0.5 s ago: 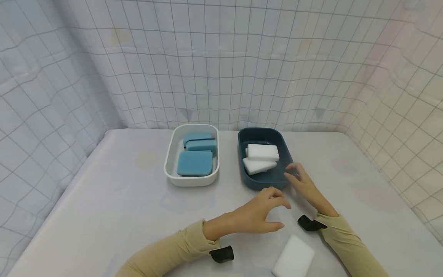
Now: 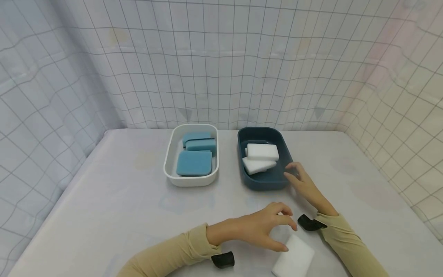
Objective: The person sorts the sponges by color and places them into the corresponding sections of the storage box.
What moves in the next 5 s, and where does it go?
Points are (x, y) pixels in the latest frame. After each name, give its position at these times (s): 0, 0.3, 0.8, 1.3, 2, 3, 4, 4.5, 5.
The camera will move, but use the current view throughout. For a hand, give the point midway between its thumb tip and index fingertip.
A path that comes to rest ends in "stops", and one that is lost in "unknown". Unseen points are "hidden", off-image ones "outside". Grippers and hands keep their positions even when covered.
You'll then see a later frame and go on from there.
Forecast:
white rectangular sponge: (294, 258) (294, 258) (294, 258) (293, 258) (294, 259) (287, 239) (272, 186) (267, 176) (267, 171)
left hand: (283, 239) (282, 249) (277, 261) (277, 263) (278, 263) (271, 239) (259, 191) (254, 180) (255, 174)

